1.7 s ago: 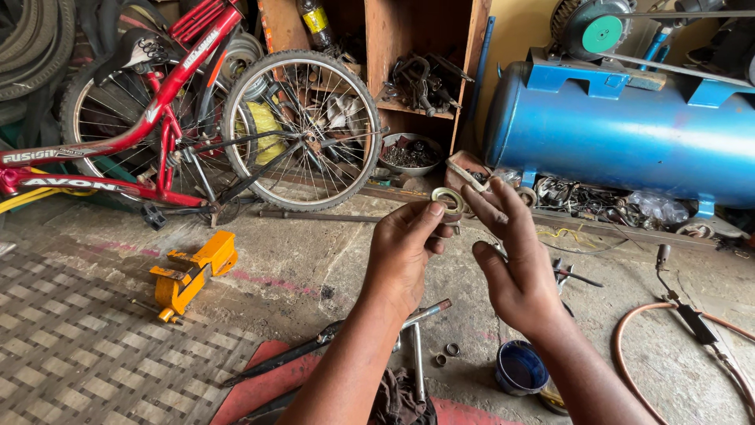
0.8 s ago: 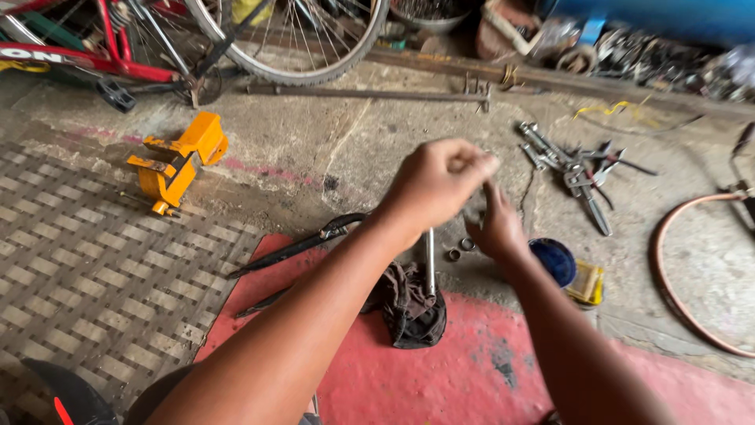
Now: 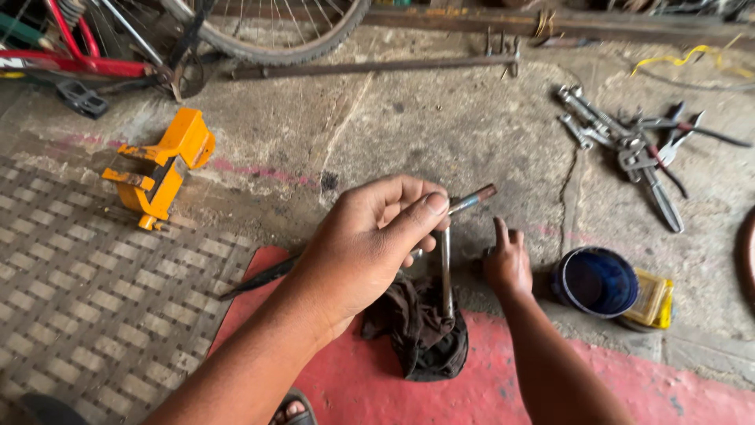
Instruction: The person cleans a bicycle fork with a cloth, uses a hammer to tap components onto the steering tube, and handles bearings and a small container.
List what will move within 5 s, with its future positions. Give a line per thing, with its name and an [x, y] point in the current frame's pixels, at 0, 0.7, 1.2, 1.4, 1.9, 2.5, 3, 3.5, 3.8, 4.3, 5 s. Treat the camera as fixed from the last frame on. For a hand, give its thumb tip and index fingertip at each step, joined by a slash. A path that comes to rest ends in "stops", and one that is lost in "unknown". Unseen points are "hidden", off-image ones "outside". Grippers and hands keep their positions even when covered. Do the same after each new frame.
metal bearing race ring: [487, 334] [488, 370] hidden hidden hidden hidden hidden hidden hidden hidden hidden
left hand: [443, 200]/[452, 210] [465, 234]/[480, 233] [483, 324]/[593, 373] [480, 287]/[579, 350] [475, 292]/outside [510, 331]/outside [668, 398]/outside [652, 395]/outside [649, 400]/outside [581, 309]/[601, 359] [529, 313]/[600, 422]
right hand: [492, 249]/[499, 214] [501, 293]/[746, 80] unknown

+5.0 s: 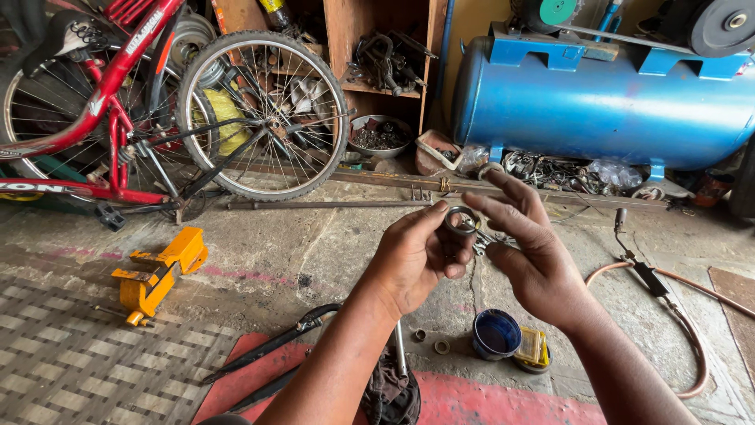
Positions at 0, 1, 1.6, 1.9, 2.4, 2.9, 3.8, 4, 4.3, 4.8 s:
metal bearing race ring: [461, 221] [459, 204] [465, 223] [457, 231] [459, 226] [453, 196] [459, 182] [458, 178] [481, 185] [473, 179]
left hand: [440, 202]/[455, 222] [446, 202]/[456, 207] [451, 218]/[461, 228] [445, 228]/[454, 238] [446, 225]/[456, 232] [441, 200]/[450, 202] [440, 185]/[452, 187] [444, 181]/[454, 184] [483, 204]/[481, 207] [449, 174]/[466, 180]
right hand: [498, 253]/[471, 193] [492, 253]/[481, 201] [495, 316]/[509, 318] [464, 307]/[483, 318] [470, 310]/[486, 315] [473, 220]/[486, 183] [491, 218]/[478, 155] [489, 238]/[483, 173] [491, 210]/[529, 143] [487, 221]/[524, 130]

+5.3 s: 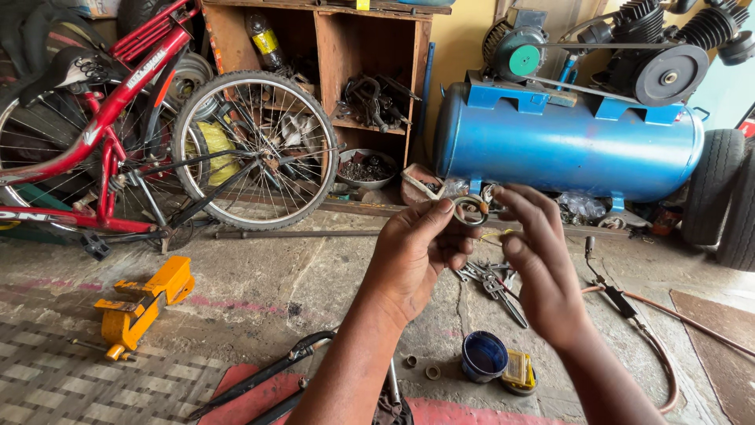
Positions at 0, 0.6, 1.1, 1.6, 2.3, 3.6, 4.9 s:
metal bearing race ring: [470, 210] [470, 206] [471, 206] [480, 217] hidden [417, 343] [417, 343]
blue plastic grease tub: [484, 357] [484, 357] [484, 357] [484, 357] [484, 357] [484, 357] [468, 338]
left hand: [445, 201]/[466, 208] [452, 206]/[462, 213] [454, 210]/[460, 216] [466, 221]/[473, 223] [443, 277]/[426, 251] [448, 311]/[443, 287] [472, 354]/[445, 313]
right hand: [507, 236]/[496, 194] [500, 264]/[490, 202] [491, 261]/[477, 232] [489, 253]/[511, 197] [431, 342]/[441, 315] [506, 341]/[490, 324] [509, 327]/[489, 316]

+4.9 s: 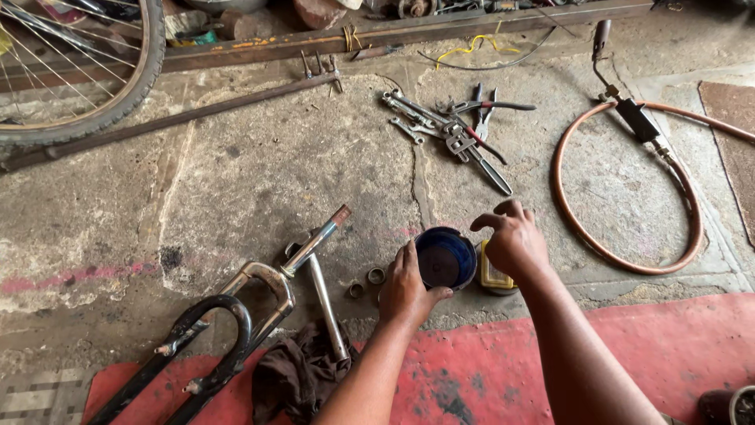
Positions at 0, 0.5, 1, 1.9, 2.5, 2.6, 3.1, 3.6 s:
blue plastic grease tub: [444, 261] [445, 258] [445, 260] [447, 224] stops
translucent yellow box lid: [494, 269] [494, 269] [494, 269] [498, 265] [502, 262] [466, 283] [461, 289] [461, 290]
left hand: [451, 293]/[406, 239] [455, 291]/[410, 235] [454, 292]/[410, 239] [456, 270]/[414, 232] [461, 292]/[444, 280] [463, 286]/[448, 280] [453, 295]/[449, 290] [463, 289]/[458, 283]
right hand: [501, 241]/[471, 227] [490, 239]/[472, 237] [490, 234]/[483, 202] [480, 294]/[529, 253] [535, 265]/[533, 254] [496, 281]/[488, 270] [509, 267]/[514, 243] [528, 243]/[529, 238]

